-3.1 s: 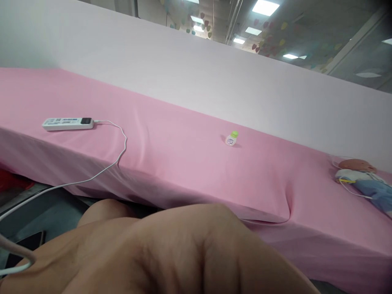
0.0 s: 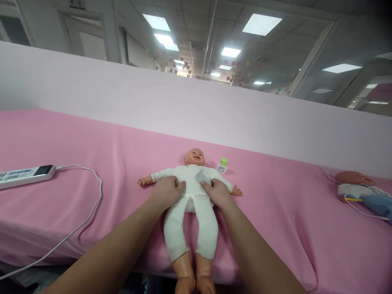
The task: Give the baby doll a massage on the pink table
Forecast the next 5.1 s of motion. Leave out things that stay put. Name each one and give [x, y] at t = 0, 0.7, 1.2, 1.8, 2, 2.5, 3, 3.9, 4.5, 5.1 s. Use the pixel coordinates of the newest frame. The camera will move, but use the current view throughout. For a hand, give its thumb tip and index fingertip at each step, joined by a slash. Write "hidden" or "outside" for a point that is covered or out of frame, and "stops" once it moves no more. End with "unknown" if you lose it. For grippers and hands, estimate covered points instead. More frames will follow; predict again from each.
left hand: [184, 181]/[177, 189] [191, 149]/[185, 147] unknown
right hand: [202, 181]/[208, 188] [209, 150]/[207, 152] [202, 153]/[202, 152] [203, 154]/[203, 152] [202, 157]/[203, 152] [199, 154]/[202, 152] [200, 156]/[202, 151] [201, 155]/[202, 151] [202, 154]/[201, 151] [197, 155]/[201, 151]

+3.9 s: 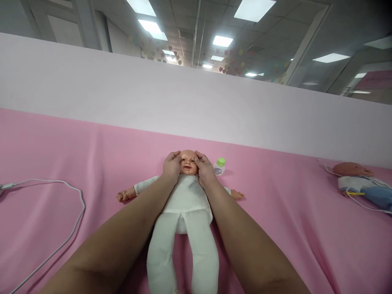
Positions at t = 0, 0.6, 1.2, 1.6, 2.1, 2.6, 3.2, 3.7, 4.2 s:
left hand: [182, 157]/[181, 153] [181, 157]/[181, 154] [186, 157]/[181, 153] [180, 157]/[181, 153] [187, 158]/[182, 153] [181, 158]/[182, 153] [185, 156]/[182, 153] [192, 169]/[181, 151] [191, 166]/[183, 152]
right hand: [194, 158]/[196, 152] [196, 156]/[195, 153] [190, 159]/[194, 152] [195, 157]/[195, 153] [191, 159]/[196, 153] [196, 158]/[196, 153] [194, 156]/[196, 153] [189, 167]/[199, 152] [188, 165]/[200, 151]

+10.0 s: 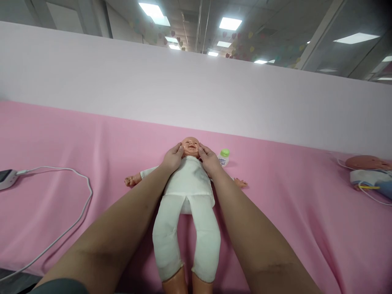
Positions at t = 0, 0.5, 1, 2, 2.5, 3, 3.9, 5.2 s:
left hand: [184, 146]/[182, 143] [190, 153]/[186, 145] [182, 147]/[182, 144] [222, 142]/[218, 149] [231, 150]/[234, 158] unknown
right hand: [198, 148]/[198, 143] [194, 153]/[198, 143] [199, 148]/[198, 144] [225, 159]/[224, 146] [221, 164]/[223, 148] [181, 182]/[178, 155] [146, 237]/[152, 178] [158, 217]/[168, 167]

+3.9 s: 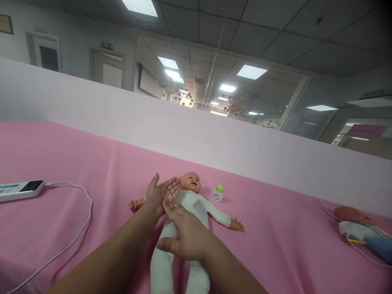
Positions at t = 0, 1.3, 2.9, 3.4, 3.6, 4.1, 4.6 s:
left hand: [159, 175]/[175, 177] [169, 177]/[186, 184] [182, 187]/[187, 190] [190, 193]/[193, 197] [205, 229]/[210, 227] [190, 202]/[192, 195] [182, 197]/[182, 193]
right hand: [153, 249]/[162, 200] [163, 234]/[174, 193] [185, 229]/[181, 208] [205, 212]/[201, 203] [205, 213]/[201, 202] [203, 214]/[199, 203] [186, 235]/[174, 226]

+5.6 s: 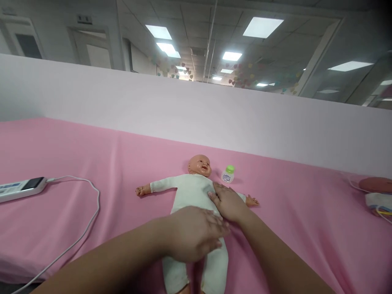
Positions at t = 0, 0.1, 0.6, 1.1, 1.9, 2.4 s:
left hand: [223, 247]/[235, 238] [226, 251]/[240, 238] [202, 191]/[202, 178] [191, 184]/[190, 177] [198, 188]/[195, 178] [211, 200]/[207, 183]
right hand: [209, 192]/[213, 183] [210, 193]/[213, 183] [207, 196]/[211, 182] [190, 228]/[179, 209] [208, 194]/[215, 184] [206, 197]/[214, 184]

